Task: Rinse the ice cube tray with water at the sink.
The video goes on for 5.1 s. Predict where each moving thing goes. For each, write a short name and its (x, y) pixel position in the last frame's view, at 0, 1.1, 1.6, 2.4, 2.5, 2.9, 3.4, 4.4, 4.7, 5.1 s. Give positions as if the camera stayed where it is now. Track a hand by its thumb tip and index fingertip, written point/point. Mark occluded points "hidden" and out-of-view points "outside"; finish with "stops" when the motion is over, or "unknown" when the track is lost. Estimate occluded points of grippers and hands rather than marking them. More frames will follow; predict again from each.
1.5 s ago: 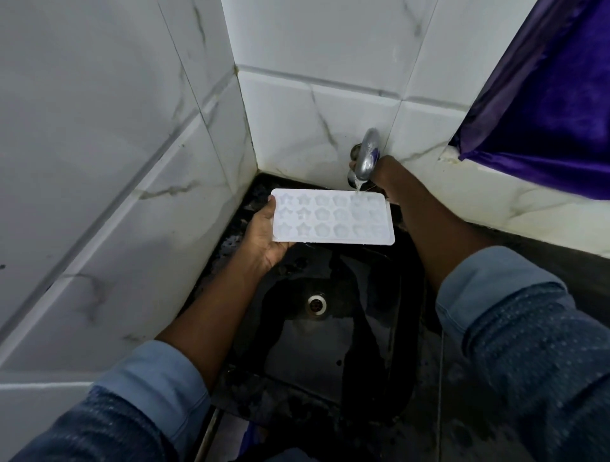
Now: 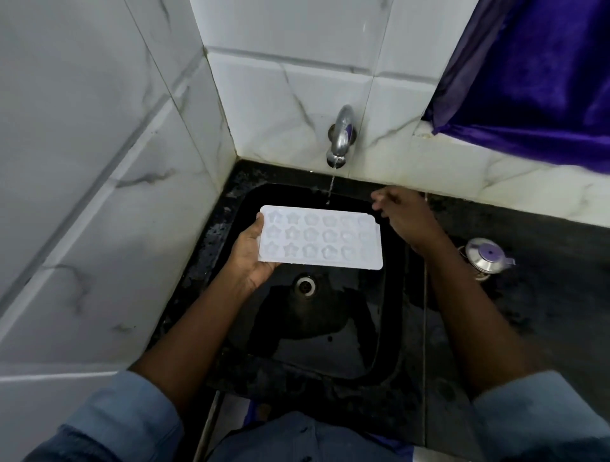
white ice cube tray: (320, 237) (326, 294) (329, 298) (326, 297) (326, 297) (329, 298) (335, 302) (320, 297) (319, 296) (315, 294)
left hand: (265, 213)/(289, 218) (260, 265)/(290, 269) (262, 272)/(288, 273) (260, 270)/(285, 274) (259, 270)/(285, 273) (261, 270)/(288, 273) (268, 273)/(296, 276) (250, 272)/(277, 272) stops
right hand: (380, 194)/(372, 200) (379, 285)/(374, 274) (380, 291)/(379, 280) (383, 292)/(376, 284) (387, 290)/(379, 286) (380, 295)/(379, 286) (386, 304)/(387, 285) (370, 298)/(369, 282) (366, 296)/(366, 282) (361, 295)/(362, 276)

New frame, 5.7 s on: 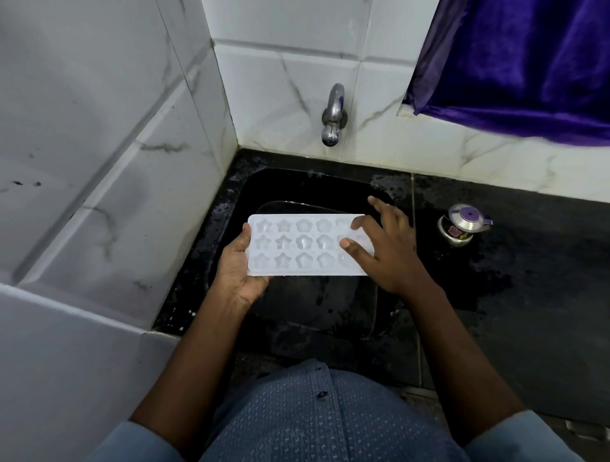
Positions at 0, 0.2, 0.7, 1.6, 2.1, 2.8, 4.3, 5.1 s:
left hand: (251, 224)/(276, 227) (253, 225)/(279, 228) (253, 229)/(280, 231) (253, 231)/(279, 234) (253, 230)/(279, 232) (254, 232)/(279, 236) (256, 234)/(283, 238) (250, 230)/(279, 234)
right hand: (347, 240)/(351, 229) (335, 241)/(340, 231) (333, 241)/(340, 236) (328, 244)/(339, 243) (334, 243)/(342, 239) (332, 243)/(338, 242) (314, 246)/(328, 247) (310, 239)/(319, 239)

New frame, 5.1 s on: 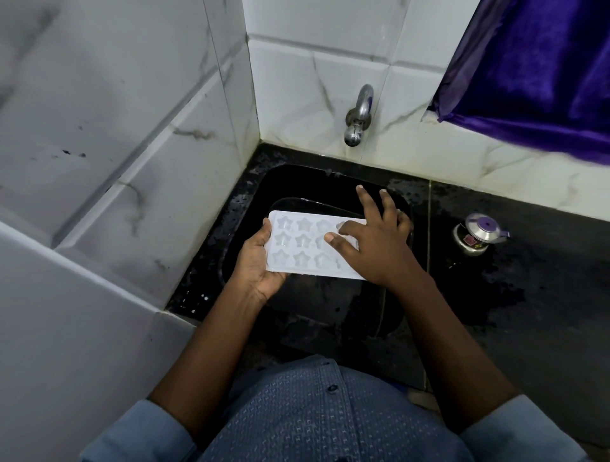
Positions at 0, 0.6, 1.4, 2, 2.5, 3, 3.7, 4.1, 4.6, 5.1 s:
right hand: (330, 232)/(337, 234) (333, 229)/(340, 238) (332, 233)/(338, 234) (332, 235)/(338, 236) (333, 236)/(340, 238) (336, 236)/(345, 243) (333, 234)/(338, 233) (331, 235)/(342, 228) (318, 240)/(325, 235) (318, 241)/(325, 237)

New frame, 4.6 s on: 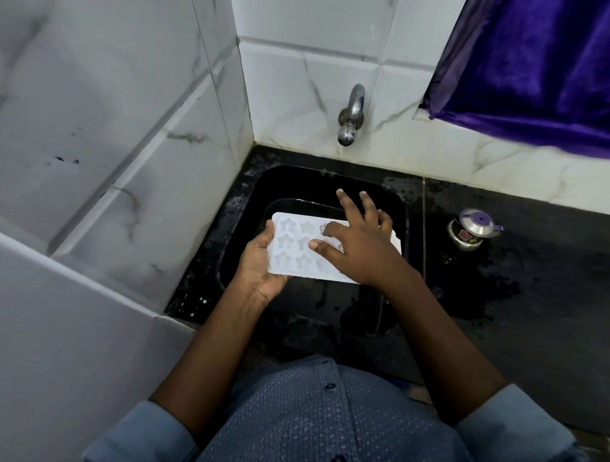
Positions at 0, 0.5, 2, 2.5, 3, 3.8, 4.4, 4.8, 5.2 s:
white ice cube tray: (335, 249) (335, 250) (331, 249) (331, 249) (336, 249) (342, 260) stops
left hand: (275, 221)/(301, 228) (274, 224)/(300, 230) (271, 225)/(296, 231) (272, 224)/(297, 231) (275, 223)/(303, 231) (282, 231)/(310, 239) stops
right hand: (314, 239)/(322, 234) (315, 240)/(322, 236) (311, 243)/(318, 234) (311, 241)/(319, 235) (302, 242)/(311, 231) (299, 243)/(310, 243) (299, 248)/(310, 245) (293, 248)/(304, 240) (280, 246)/(289, 240)

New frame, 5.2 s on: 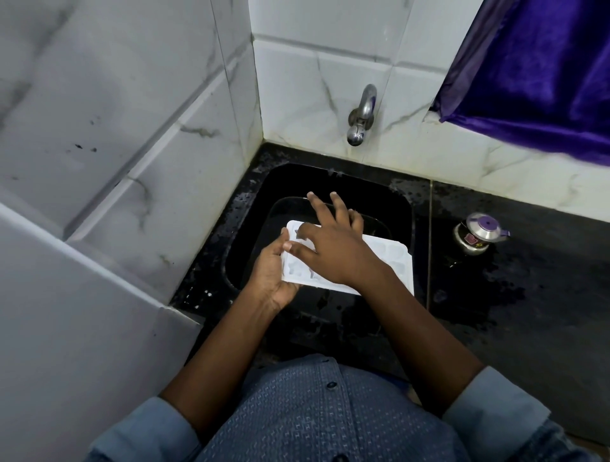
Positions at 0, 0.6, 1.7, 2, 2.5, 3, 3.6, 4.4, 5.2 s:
white ice cube tray: (347, 260) (346, 257) (340, 252) (340, 253) (342, 256) (342, 256) (340, 255) (334, 250) (336, 249)
left hand: (291, 229)/(314, 237) (287, 227)/(314, 234) (278, 227)/(305, 234) (278, 227)/(304, 233) (281, 229)/(305, 233) (282, 229)/(307, 234) (279, 229)/(305, 234) (276, 225)/(302, 233) (278, 223)/(304, 231)
right hand: (287, 241)/(296, 237) (284, 242)/(293, 234) (278, 256)/(284, 252) (277, 256)/(284, 254) (277, 256)/(287, 260) (277, 256)/(289, 260) (277, 258)/(285, 256) (288, 258)/(300, 253) (291, 251)/(302, 251)

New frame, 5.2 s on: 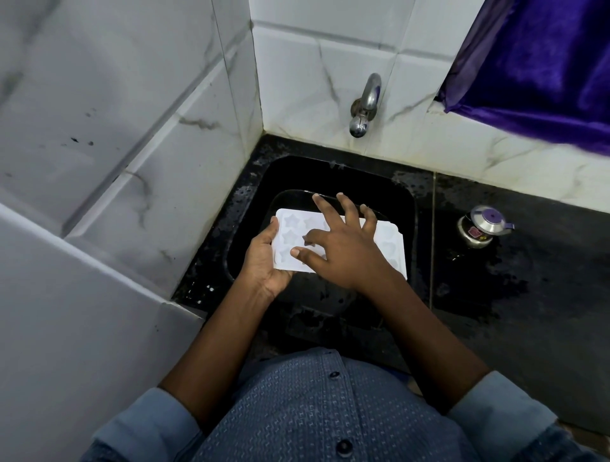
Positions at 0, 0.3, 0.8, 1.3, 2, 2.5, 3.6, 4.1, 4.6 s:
right hand: (295, 247)/(305, 245) (294, 246)/(305, 243) (292, 245)/(302, 242) (316, 241)/(328, 246) (311, 247)/(320, 246) (312, 247)/(324, 255) (311, 242)/(321, 252) (322, 242)/(327, 234) (334, 246)/(339, 244)

